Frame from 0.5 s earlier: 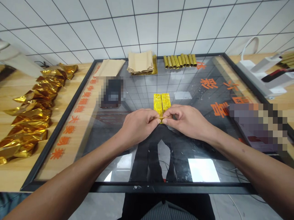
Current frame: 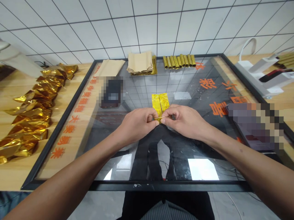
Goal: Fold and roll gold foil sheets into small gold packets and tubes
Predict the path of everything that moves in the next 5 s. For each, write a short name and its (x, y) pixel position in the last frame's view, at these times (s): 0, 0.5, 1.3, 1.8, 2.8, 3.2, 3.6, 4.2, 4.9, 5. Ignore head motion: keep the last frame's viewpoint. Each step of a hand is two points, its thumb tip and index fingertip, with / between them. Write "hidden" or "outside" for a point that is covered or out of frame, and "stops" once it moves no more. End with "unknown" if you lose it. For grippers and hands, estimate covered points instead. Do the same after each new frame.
left hand: (156, 122)/(154, 123) (153, 120)/(151, 123) (151, 119)/(152, 120) (152, 124)/(155, 128) (155, 136)/(156, 135) (155, 135)/(158, 133) (157, 136)/(160, 133) (156, 136)/(159, 133) (157, 137)/(162, 133) (157, 137)/(162, 133)
right hand: (163, 119)/(164, 122) (162, 118)/(162, 121) (162, 117)/(163, 121) (162, 118)/(162, 122) (163, 117)/(163, 121) (169, 116)/(170, 119) (170, 116)/(169, 119) (169, 115)/(168, 118) (171, 112)/(172, 118) (173, 113)/(174, 119)

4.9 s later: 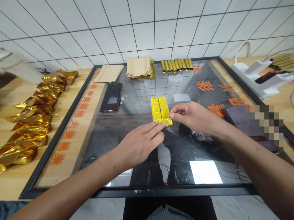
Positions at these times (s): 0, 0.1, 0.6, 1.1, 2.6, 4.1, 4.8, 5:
right hand: (170, 115)/(171, 121) (171, 116)/(173, 121) (172, 119)/(175, 122) (171, 119)/(175, 121) (172, 116)/(177, 118) (169, 116)/(175, 118) (166, 118)/(175, 119) (163, 117)/(175, 119)

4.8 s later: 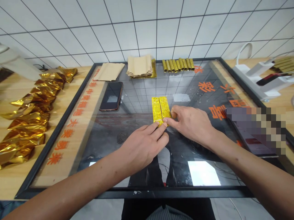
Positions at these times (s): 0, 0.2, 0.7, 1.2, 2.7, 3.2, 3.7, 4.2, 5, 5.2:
left hand: (159, 141)/(164, 136) (160, 141)/(165, 136) (156, 144)/(163, 137) (152, 142)/(158, 135) (154, 139)/(156, 128) (155, 140)/(159, 128) (154, 139)/(159, 128) (149, 137)/(157, 126) (163, 135)/(158, 133) (162, 137)/(163, 131)
right hand: (166, 118)/(176, 119) (164, 118)/(176, 119) (162, 117)/(175, 118) (162, 117)/(172, 117) stops

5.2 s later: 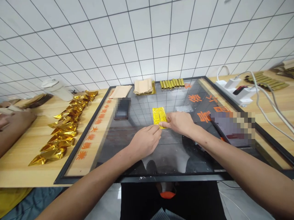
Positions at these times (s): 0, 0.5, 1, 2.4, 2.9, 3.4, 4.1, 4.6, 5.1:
left hand: (161, 137)/(162, 133) (160, 140)/(164, 135) (159, 138)/(167, 136) stops
right hand: (160, 122)/(169, 123) (161, 122)/(169, 123) (166, 118)/(172, 124) (169, 123)/(172, 124) stops

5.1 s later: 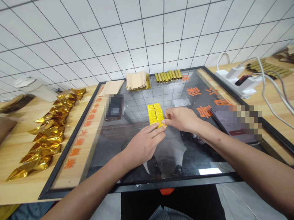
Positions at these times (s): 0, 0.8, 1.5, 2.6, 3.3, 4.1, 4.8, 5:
left hand: (157, 140)/(165, 137) (159, 140)/(167, 137) (156, 139)/(164, 137) (144, 139)/(153, 136) (143, 136)/(154, 131) (144, 137)/(153, 132) (149, 135)/(157, 128) (147, 136)/(156, 129)
right hand: (164, 120)/(170, 121) (163, 120)/(170, 121) (161, 120)/(170, 122) (157, 121)/(167, 119) stops

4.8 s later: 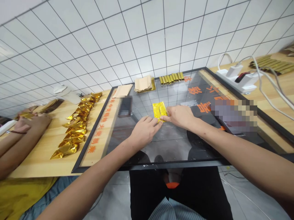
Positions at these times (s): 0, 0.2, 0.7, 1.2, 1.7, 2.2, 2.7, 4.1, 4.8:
left hand: (154, 128)/(161, 123) (152, 129)/(160, 124) (150, 128)/(157, 125) (157, 129)/(161, 131) (159, 130)/(167, 126) (159, 130)/(167, 127) (158, 130)/(166, 127) (157, 129)/(166, 124) (156, 128)/(164, 124)
right hand: (161, 116)/(170, 116) (162, 116)/(170, 116) (162, 117)/(170, 116) (162, 116)/(171, 116) (166, 112)/(174, 117) (168, 114)/(174, 117) (168, 115)/(174, 117) (170, 117)/(174, 117) (166, 119)/(173, 117)

